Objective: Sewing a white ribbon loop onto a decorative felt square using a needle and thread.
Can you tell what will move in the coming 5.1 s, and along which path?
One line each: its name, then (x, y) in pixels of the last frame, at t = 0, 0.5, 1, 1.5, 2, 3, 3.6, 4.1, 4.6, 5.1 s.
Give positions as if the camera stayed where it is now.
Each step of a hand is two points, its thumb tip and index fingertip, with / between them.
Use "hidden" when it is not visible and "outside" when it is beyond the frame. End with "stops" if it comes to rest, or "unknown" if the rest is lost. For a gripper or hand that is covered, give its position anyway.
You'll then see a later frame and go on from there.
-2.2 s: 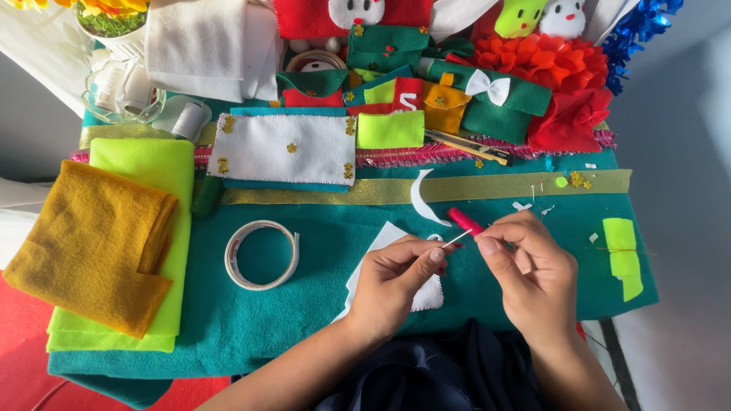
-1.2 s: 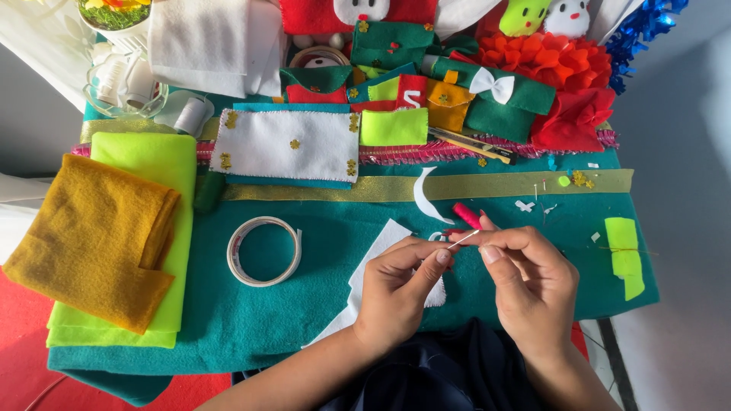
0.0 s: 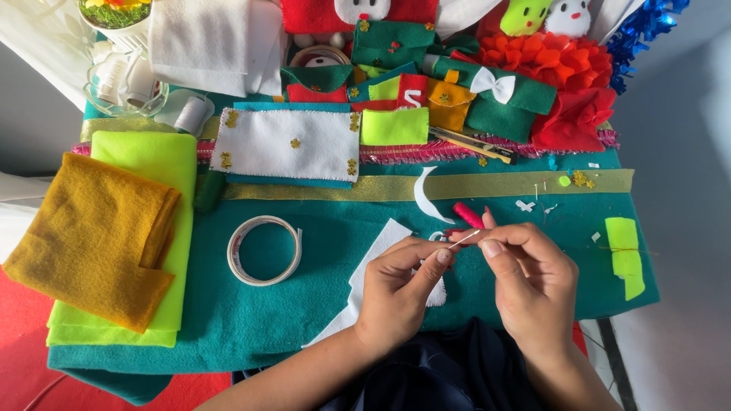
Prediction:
sewing needle: (464, 240) (464, 244) (465, 244) (464, 249) (470, 257) (470, 254) (456, 264) hidden hidden hidden
strand of pink thread: hidden hidden hidden (502, 258) (500, 258) (462, 273) (456, 271) hidden hidden hidden
left hand: (448, 254)/(457, 252) (447, 260)/(459, 255) (449, 258)/(460, 252) (449, 260)/(460, 254) (450, 263)/(460, 270) (462, 277)/(480, 289) (450, 260)/(458, 279) (415, 237)/(430, 227) (421, 252)/(439, 249) (418, 234)/(445, 214)
right hand: (488, 241)/(478, 246) (514, 226)/(505, 233) (519, 239)/(513, 239) (528, 255)/(520, 255) (515, 258)/(508, 257) (467, 280)/(463, 271) (462, 279)/(456, 273) (457, 271)/(458, 290) (432, 276)/(450, 285) (428, 275)/(439, 291)

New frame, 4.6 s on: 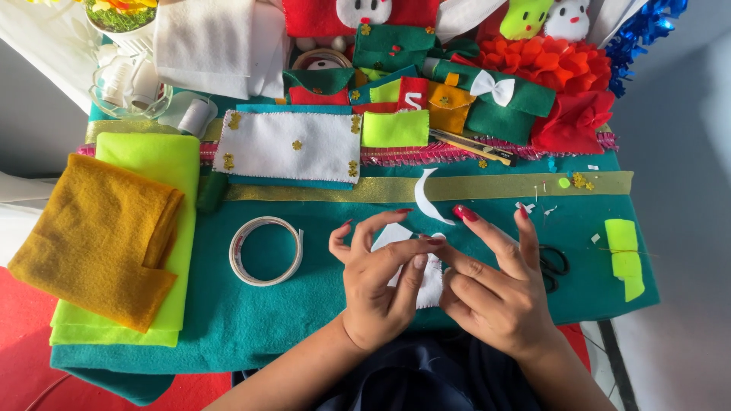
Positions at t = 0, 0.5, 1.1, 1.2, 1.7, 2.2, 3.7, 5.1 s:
sewing needle: hidden hidden hidden hidden hidden (437, 245) (443, 248) (462, 262)
left hand: (420, 251)/(438, 249) (418, 233)/(444, 214) (434, 262)/(460, 253) (438, 270)/(462, 263) (423, 258)/(432, 262) (419, 249)/(437, 230) (431, 250)/(443, 250) (455, 265)/(461, 264)
right hand: (431, 276)/(450, 285) (428, 275)/(438, 291) (428, 278)/(436, 278) (429, 279)/(430, 267) (428, 279)/(439, 288) (427, 278)/(431, 285) (466, 257)/(463, 256) (473, 264)/(472, 275)

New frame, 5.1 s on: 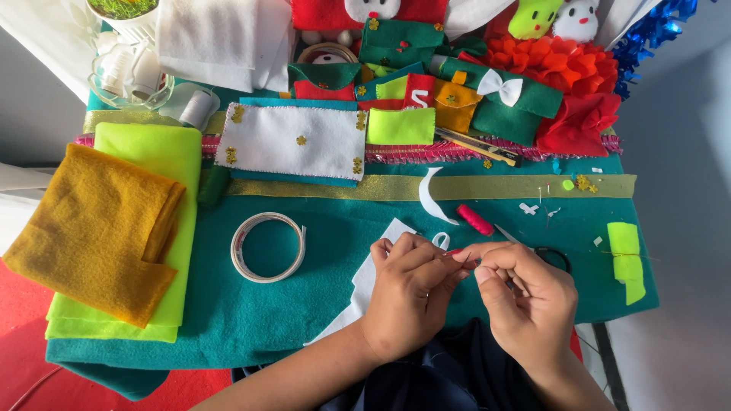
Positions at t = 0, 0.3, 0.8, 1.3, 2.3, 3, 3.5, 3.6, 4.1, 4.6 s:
right hand: (482, 266)/(480, 277) (485, 265)/(479, 279) (480, 267)/(476, 278) (478, 268)/(477, 283) (485, 266)/(478, 278) (481, 261)/(472, 263) (484, 258)/(476, 255) (481, 260)/(475, 255) (478, 265)/(483, 256) (478, 262)/(483, 255)

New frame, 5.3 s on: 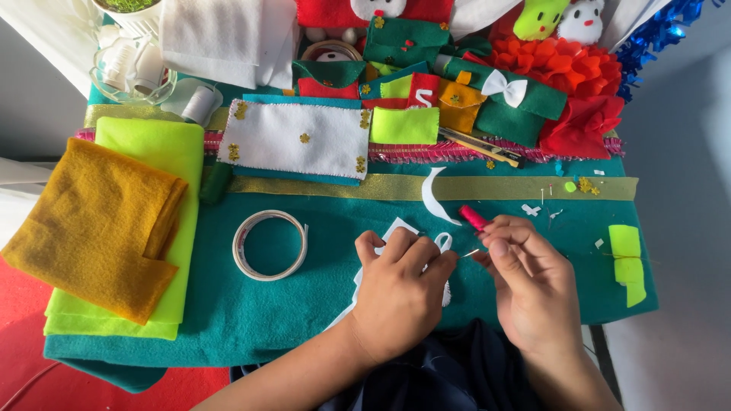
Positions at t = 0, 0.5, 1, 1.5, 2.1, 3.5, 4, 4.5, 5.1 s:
sewing needle: (469, 253) (469, 254) (461, 254) (462, 254) (463, 254) (474, 268) (472, 267) stops
left hand: (431, 265)/(447, 259) (460, 261)/(468, 252) (463, 257)/(466, 260) (459, 258)/(463, 262) (459, 258)/(463, 256) (471, 279)/(472, 279) (473, 280)/(474, 274) (473, 276)/(472, 276) (474, 274)/(472, 276)
right hand: (495, 247)/(490, 240) (494, 246)/(488, 243) (471, 259)/(464, 251) (473, 258)/(466, 248) (474, 256)/(468, 250) (484, 261)/(481, 255) stops

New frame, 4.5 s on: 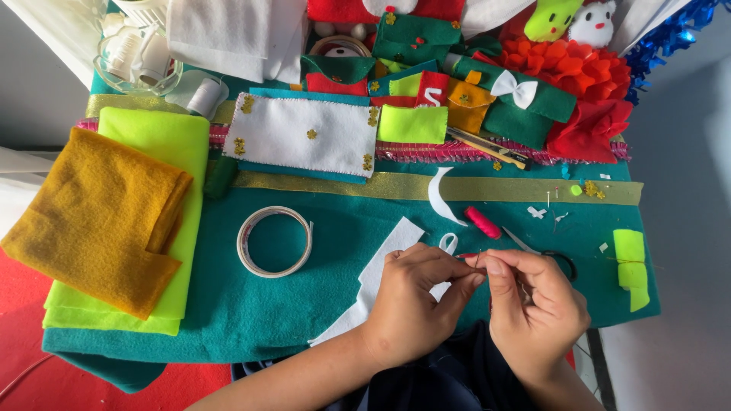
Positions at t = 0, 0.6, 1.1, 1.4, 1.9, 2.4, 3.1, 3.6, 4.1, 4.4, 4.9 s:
pink thread spool: (483, 223) (483, 223) (483, 223) (483, 223) (483, 223) (467, 246) (473, 248) (473, 248) (489, 221) stops
black-handled scissors: (537, 252) (537, 252) (537, 252) (537, 252) (537, 252) (537, 252) (537, 252) (538, 253) (540, 259) (543, 251) (520, 240)
strand of pink thread: (480, 259) (479, 257) (478, 257) (479, 258) (470, 260) (466, 245) (479, 219) (494, 200) (502, 203) (508, 206) (513, 207)
left hand: (481, 277)/(480, 277) (483, 275)/(480, 277) (481, 276)/(479, 276) (477, 277)/(479, 275) (445, 275)/(450, 286) (444, 253)/(450, 277) (478, 216)/(487, 201) (486, 195)/(503, 186) (493, 196)/(510, 178) (500, 200)/(518, 183) (507, 199)/(522, 181)
right hand: (492, 261)/(495, 254) (491, 259)/(493, 252) (489, 257)/(490, 253) (489, 258)/(489, 252) (487, 254)/(477, 253) (491, 227)/(485, 228) (486, 221)/(488, 225) (525, 252)/(529, 242) (547, 284)/(558, 267) (529, 282)/(553, 250) (513, 259)/(533, 245)

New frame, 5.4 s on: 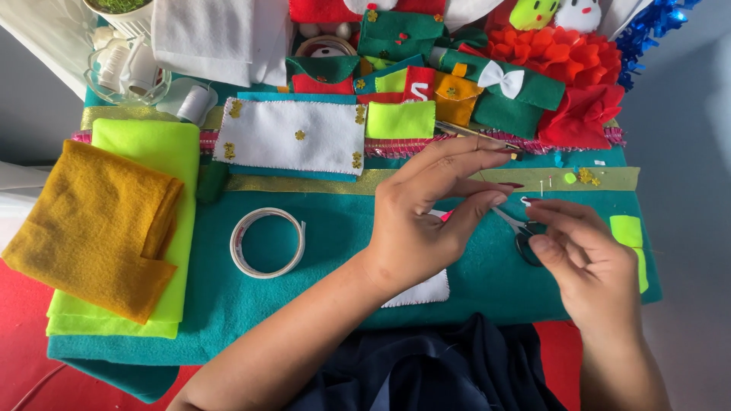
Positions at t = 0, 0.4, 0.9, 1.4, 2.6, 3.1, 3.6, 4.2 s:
strand of pink thread: (491, 177) (464, 182) (470, 226) (504, 254) (454, 232) (511, 229) (480, 233) (498, 255)
left hand: (501, 190)/(506, 159) (475, 191)/(466, 153) (467, 213)/(462, 200) (480, 237)/(478, 198) (450, 220)/(419, 179) (461, 239)/(418, 186) (456, 236)/(419, 188) (498, 263)/(497, 241)
right hand: (535, 239)/(534, 214) (509, 226)/(530, 195) (462, 252)/(428, 246) (536, 232)/(516, 222) (474, 249)/(440, 233) (503, 236)/(495, 227) (521, 244)/(515, 241) (499, 258)/(493, 256)

